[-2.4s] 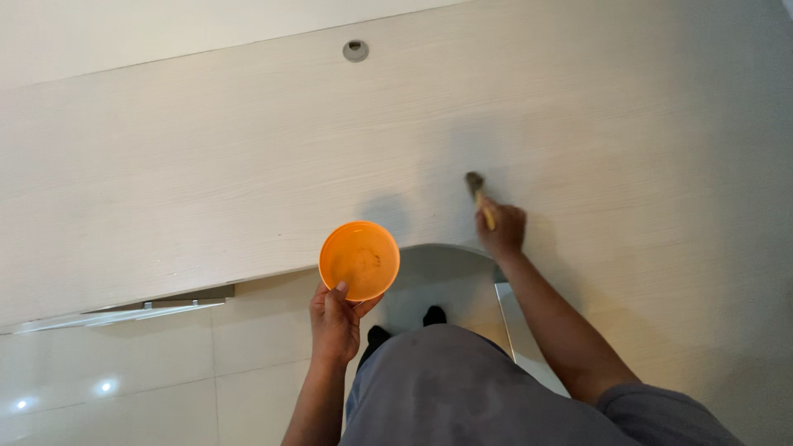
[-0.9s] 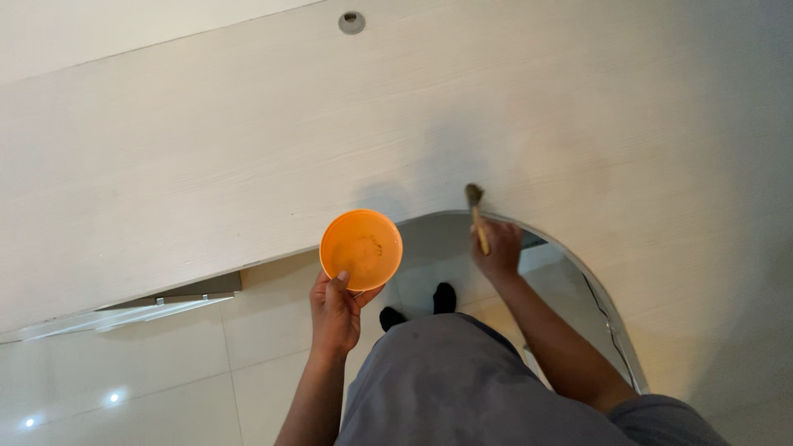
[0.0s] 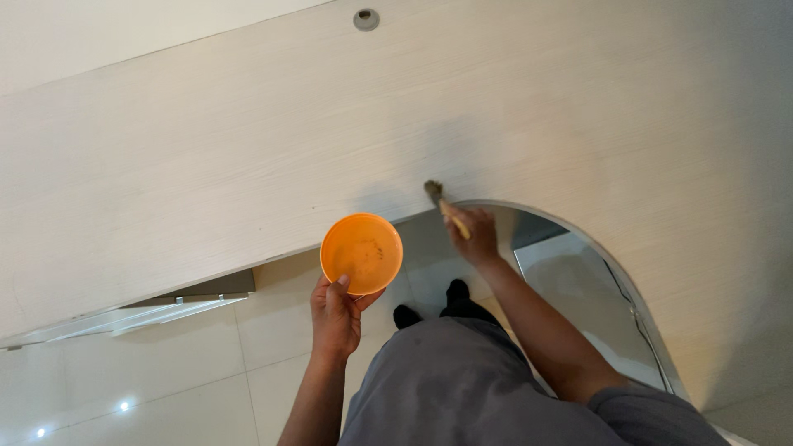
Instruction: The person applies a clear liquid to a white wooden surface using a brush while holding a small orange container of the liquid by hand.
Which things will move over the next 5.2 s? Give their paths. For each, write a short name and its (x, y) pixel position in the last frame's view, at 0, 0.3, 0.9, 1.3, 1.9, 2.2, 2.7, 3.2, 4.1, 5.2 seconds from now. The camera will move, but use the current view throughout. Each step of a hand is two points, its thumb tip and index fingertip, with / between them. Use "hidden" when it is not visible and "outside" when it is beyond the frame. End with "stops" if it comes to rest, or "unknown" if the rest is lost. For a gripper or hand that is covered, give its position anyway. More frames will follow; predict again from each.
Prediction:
small orange plastic bowl: (362, 254) (362, 256) (358, 253) (359, 251) (361, 245) (360, 247) (358, 244) (358, 243) stops
wooden-handled paintbrush: (446, 208) (497, 186) (507, 195) (453, 221) (432, 231) (500, 211) (473, 214) (427, 221) (521, 178) (438, 206)
left hand: (343, 273)/(353, 257) (343, 274)/(353, 260) (338, 271)/(349, 257) (341, 270)/(352, 252) (340, 264)/(352, 246) (340, 264)/(351, 248) (337, 266)/(348, 249) (336, 266)/(347, 248) (333, 260)/(345, 241) (335, 259)/(346, 243)
right hand: (449, 220)/(449, 209) (490, 197)/(495, 186) (502, 205)/(506, 197) (453, 237)/(457, 222) (433, 250)/(431, 233) (491, 226)/(499, 212) (470, 229)/(475, 213) (432, 239)/(432, 223) (518, 191)/(525, 180) (441, 225)/(441, 209)

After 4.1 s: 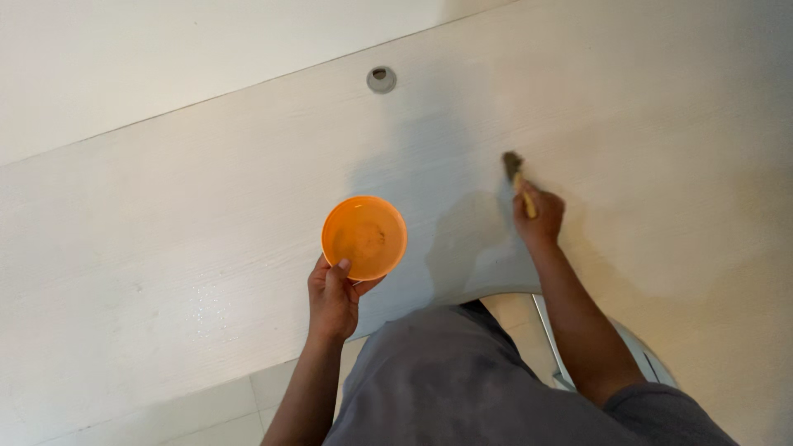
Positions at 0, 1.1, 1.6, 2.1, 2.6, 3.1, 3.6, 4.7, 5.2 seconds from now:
wooden-handled paintbrush: (520, 183) (442, 211) (475, 190) (523, 170) (498, 167) (432, 189) (461, 161) (519, 115) (526, 102)
right hand: (518, 195)/(524, 185) (445, 229)/(445, 214) (470, 208)/(478, 192) (516, 185)/(523, 171) (494, 183)/(500, 169) (435, 209)/(434, 192) (458, 177)/(462, 160) (513, 127)/(521, 115) (514, 118)/(523, 103)

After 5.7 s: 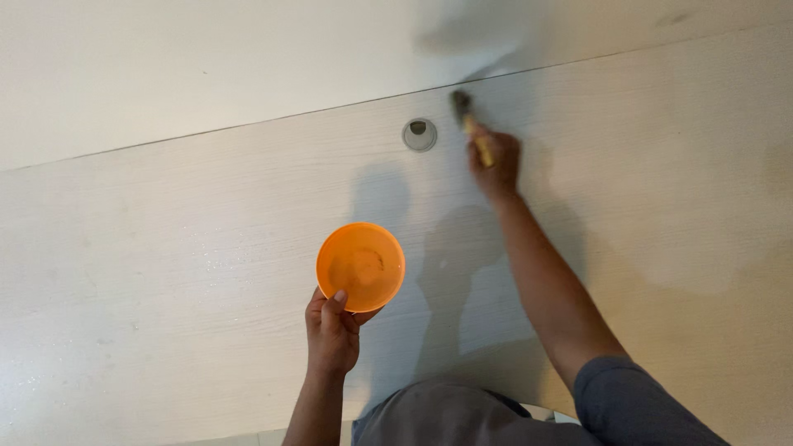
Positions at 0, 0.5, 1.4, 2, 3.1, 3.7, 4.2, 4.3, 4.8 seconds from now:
wooden-handled paintbrush: (471, 126) (441, 126) (462, 137) (461, 154) (466, 168) (482, 175) (494, 178) stops
right hand: (471, 140)/(473, 128) (439, 137)/(443, 123) (465, 146)/(466, 134) (463, 165)/(465, 153) (460, 185)/(465, 168) (475, 190)/(478, 178) (487, 191)/(492, 179) (483, 192)/(489, 181) (490, 185)/(494, 176)

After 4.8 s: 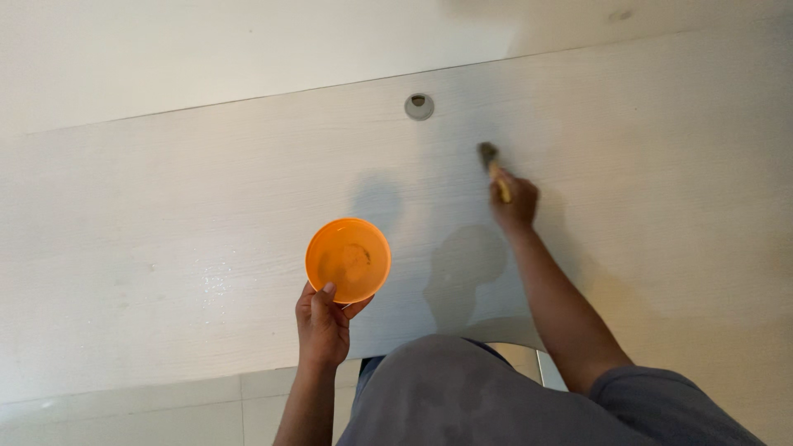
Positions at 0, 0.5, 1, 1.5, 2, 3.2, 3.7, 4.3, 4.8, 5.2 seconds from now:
small orange plastic bowl: (348, 260) (350, 262) (357, 267) (361, 274) (356, 271) (359, 267) (365, 266) stops
wooden-handled paintbrush: (494, 171) (449, 179) (466, 163) (505, 161) (461, 180) (430, 191) (450, 189) (480, 192) (443, 202) (518, 185)
left hand: (328, 281)/(339, 266) (331, 283)/(341, 269) (338, 287)/(348, 271) (343, 293)/(349, 273) (337, 289)/(343, 271) (339, 287)/(345, 270) (346, 286)/(352, 267) stops
right hand: (493, 181)/(498, 171) (449, 192)/(450, 182) (462, 173)/(464, 163) (499, 172)/(504, 163) (461, 190)/(464, 180) (431, 205)/(431, 195) (448, 202)/(452, 189) (473, 204)/(478, 189) (450, 211)/(448, 201) (520, 193)/(522, 184)

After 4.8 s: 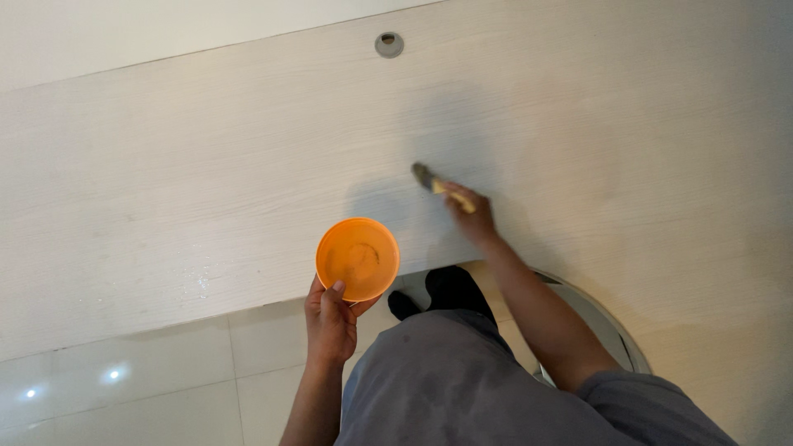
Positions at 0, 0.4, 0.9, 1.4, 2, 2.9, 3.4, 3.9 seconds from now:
wooden-handled paintbrush: (440, 187) (519, 169) (435, 191) (478, 175) (458, 190) (505, 182) (428, 205) (468, 194)
right hand: (447, 196)/(445, 185) (521, 177)/(524, 167) (430, 205)/(431, 187) (482, 184)/(483, 175) (455, 202)/(459, 190) (501, 192)/(506, 182) (429, 219)/(431, 206) (467, 207)/(469, 195)

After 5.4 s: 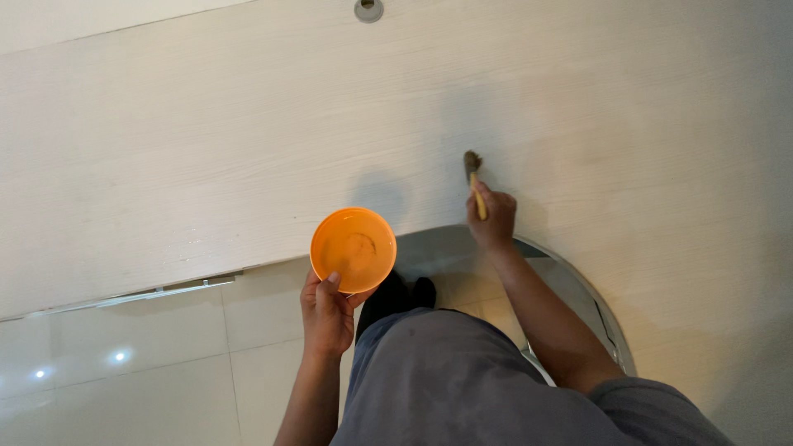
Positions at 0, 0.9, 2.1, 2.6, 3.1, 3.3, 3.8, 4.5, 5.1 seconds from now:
wooden-handled paintbrush: (476, 183) (480, 190) (487, 197) (429, 204) (490, 189) (509, 188) (435, 196) (494, 189) (488, 197)
right hand: (471, 197)/(476, 184) (479, 201)/(483, 190) (482, 209)/(488, 196) (427, 218)/(427, 202) (489, 203)/(492, 187) (504, 199)/(509, 186) (434, 212)/(433, 195) (488, 203)/(496, 189) (486, 213)/(491, 196)

